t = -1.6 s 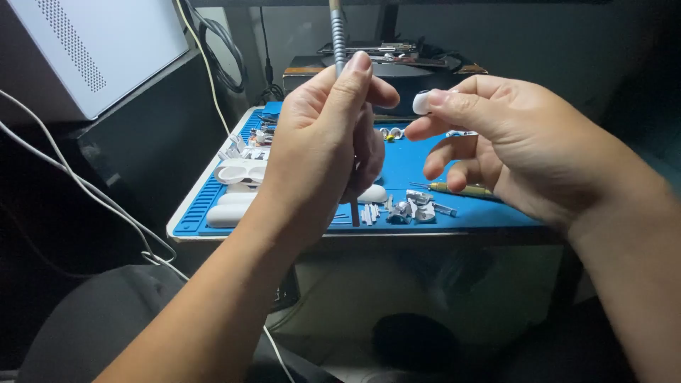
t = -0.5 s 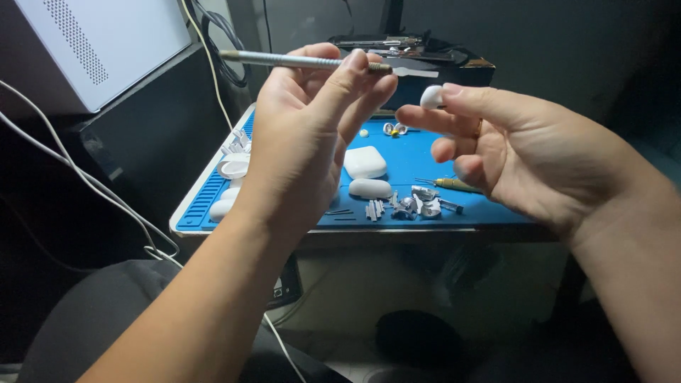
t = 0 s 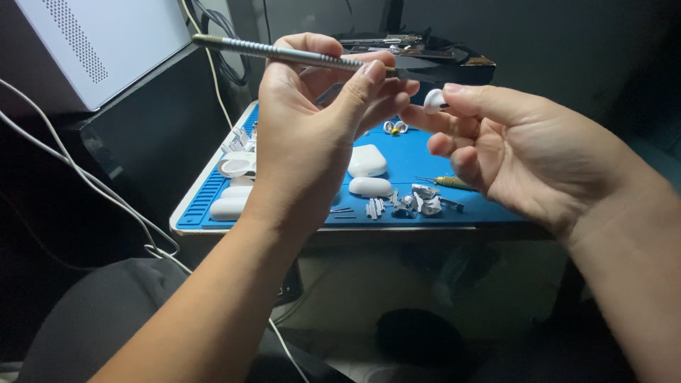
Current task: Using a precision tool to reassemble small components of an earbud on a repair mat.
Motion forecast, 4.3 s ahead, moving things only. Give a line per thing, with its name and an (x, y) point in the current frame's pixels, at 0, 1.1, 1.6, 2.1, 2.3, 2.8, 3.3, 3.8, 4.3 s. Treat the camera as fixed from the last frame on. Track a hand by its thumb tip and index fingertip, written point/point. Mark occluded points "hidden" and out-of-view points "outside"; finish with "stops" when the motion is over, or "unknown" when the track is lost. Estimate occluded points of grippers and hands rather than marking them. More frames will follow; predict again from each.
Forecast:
metal precision pry knife: (319, 61) (319, 64) (319, 82) (317, 83) (315, 81) (316, 80) (318, 76) (322, 76) (326, 78)
white earbud: (436, 100) (437, 99) (437, 99) (437, 95) (437, 92) (439, 94) (441, 101) (439, 115) (442, 117)
left hand: (377, 75)/(348, 50) (383, 78)/(357, 57) (396, 93)/(370, 76) (395, 90)/(369, 74) (393, 84)/(368, 73) (392, 86)/(368, 71) (405, 90)/(375, 77) (396, 98)/(375, 83) (405, 99)/(375, 88)
right hand: (444, 92)/(423, 99) (446, 84)/(425, 100) (444, 84)/(419, 102) (446, 80)/(418, 98) (446, 79)/(420, 97) (452, 80)/(417, 95) (443, 89)/(439, 118) (443, 103)/(441, 128) (443, 109)/(448, 130)

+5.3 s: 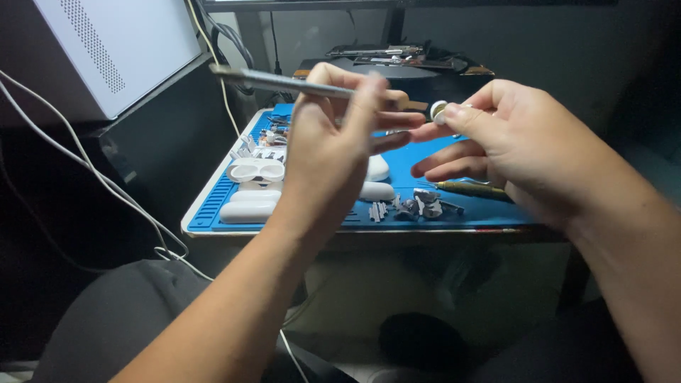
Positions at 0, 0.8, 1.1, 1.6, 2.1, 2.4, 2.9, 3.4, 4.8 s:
metal precision pry knife: (322, 89) (373, 104) (361, 106) (374, 95) (390, 100) (391, 105) (393, 106) (395, 99) (397, 109)
white earbud: (439, 112) (423, 118) (412, 109) (417, 112) (427, 123) (429, 128) (425, 130) (431, 123) (431, 129)
left hand: (382, 83)/(379, 91) (412, 110)/(411, 125) (396, 107)/(382, 133) (409, 105)/(423, 104) (443, 132)/(423, 128) (439, 137)/(426, 135) (439, 143)/(415, 134) (444, 131)/(420, 141) (443, 138)/(417, 146)
right hand: (437, 107)/(455, 123) (425, 120)/(429, 133) (417, 113)/(419, 119) (426, 113)/(422, 122) (435, 127)/(432, 139) (434, 132)/(431, 144) (433, 128)/(427, 145) (435, 122)/(433, 143) (430, 128)/(432, 146)

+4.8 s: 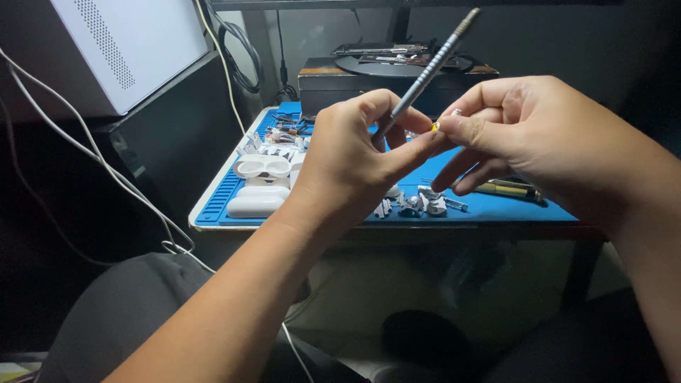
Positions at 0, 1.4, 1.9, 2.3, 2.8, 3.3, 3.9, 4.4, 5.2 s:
white earbud: (435, 126) (437, 128) (433, 127) (437, 125) (434, 129) (441, 115) (429, 116) (434, 113) (435, 111)
left hand: (447, 134)/(421, 142) (449, 140)/(431, 143) (449, 138)/(428, 125) (449, 133)/(426, 138) (449, 140)/(418, 144) (434, 122)/(418, 134) (415, 124)/(422, 126) (425, 119)/(422, 122) (422, 110)/(423, 115)
right hand: (435, 125)/(436, 143) (441, 126)/(437, 151) (440, 124)/(433, 147) (441, 123)/(436, 144) (440, 127)/(436, 149) (440, 118)/(440, 136) (434, 116)/(422, 137) (439, 114)/(430, 128) (439, 103)/(435, 125)

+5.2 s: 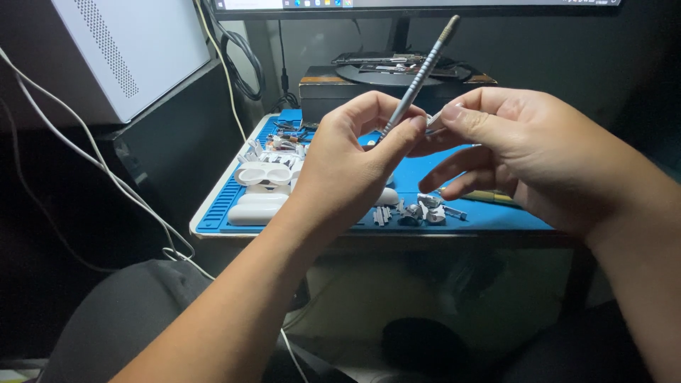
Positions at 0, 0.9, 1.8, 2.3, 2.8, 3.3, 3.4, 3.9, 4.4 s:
metal precision pry knife: (401, 109) (397, 113) (374, 112) (369, 105) (362, 93) (282, 74) (282, 76) (287, 75) (288, 75)
white earbud: (434, 122) (430, 122) (413, 135) (412, 135) (426, 124) (417, 129) (409, 137) (411, 147) (411, 147)
left hand: (421, 122)/(423, 126) (420, 123)/(419, 128) (406, 116)/(413, 111) (404, 113)/(402, 109) (381, 102)/(388, 98) (298, 65)/(314, 62) (297, 66)/(313, 64) (301, 67)/(317, 64) (304, 69)/(321, 67)
right hand: (439, 114)/(435, 136) (436, 116)/(442, 127) (427, 129)/(421, 133) (428, 130)/(427, 132) (440, 125)/(441, 126) (433, 131)/(433, 129) (423, 139)/(424, 136) (438, 149)/(431, 135) (459, 138)/(474, 138)

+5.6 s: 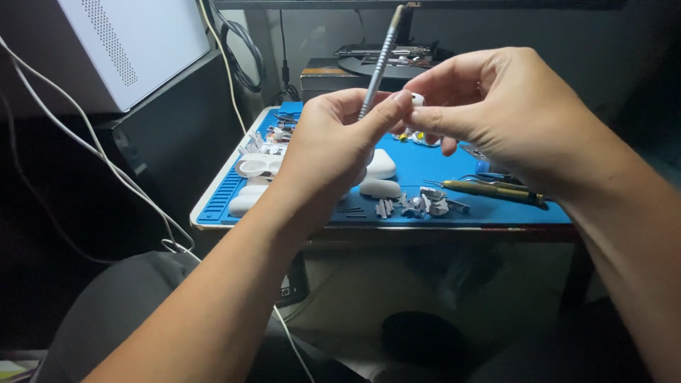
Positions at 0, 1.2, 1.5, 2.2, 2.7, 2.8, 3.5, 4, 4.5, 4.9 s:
metal precision pry knife: (368, 99) (357, 77) (342, 81) (373, 85) (369, 97) (373, 96) (360, 97) (361, 86) (360, 99) (350, 83)
white earbud: (416, 100) (403, 85) (406, 75) (412, 96) (413, 106) (412, 108) (402, 105) (405, 99) (402, 102) (421, 102)
left hand: (406, 97)/(415, 110) (391, 86)/(390, 89) (388, 80)/(386, 63) (412, 101)/(407, 94) (406, 107)/(410, 107) (406, 107)/(410, 110) (387, 90)/(396, 127) (386, 87)/(400, 114) (385, 94)/(397, 122) (374, 88)/(383, 94)
right hand: (402, 117)/(398, 104) (401, 90)/(412, 99) (414, 81)/(411, 87) (407, 103)/(412, 117) (402, 112)/(420, 124) (400, 115)/(419, 126) (410, 107)/(413, 114) (415, 100)/(415, 104) (412, 103)/(410, 106) (428, 100)/(429, 104)

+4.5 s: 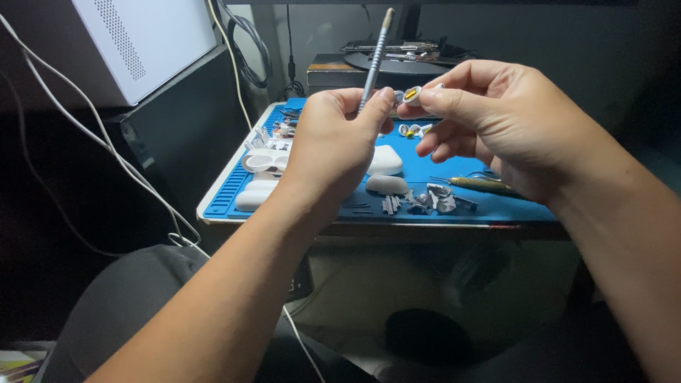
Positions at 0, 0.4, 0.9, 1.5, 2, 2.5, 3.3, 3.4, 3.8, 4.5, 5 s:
metal precision pry knife: (367, 94) (357, 77) (359, 82) (360, 79) (374, 80) (343, 66) (353, 70) (354, 72) (359, 71) (360, 67) (370, 72)
white earbud: (411, 96) (432, 94) (460, 122) (432, 141) (412, 90) (433, 140) (426, 145) stops
white earbud: hidden hidden hidden hidden hidden hidden (505, 141) (505, 141) (511, 132) (407, 68) (409, 80)
left hand: (392, 89)/(404, 118) (381, 83)/(390, 89) (406, 95)/(392, 94) (407, 96)/(391, 91) (404, 90)/(410, 105) (372, 69)/(378, 74) (380, 71)/(386, 76) (380, 71)/(385, 80) (383, 75)/(388, 83) (409, 77)/(407, 72) (408, 80)/(411, 71)
right hand: (420, 99)/(417, 101) (435, 95)/(436, 100) (457, 129)/(458, 127) (437, 149)/(439, 134) (390, 116)/(384, 102) (423, 131)/(426, 128) (510, 127)/(487, 131) (503, 136)/(488, 133) (508, 126)/(508, 128) (415, 87)/(404, 88) (409, 94)/(390, 117)

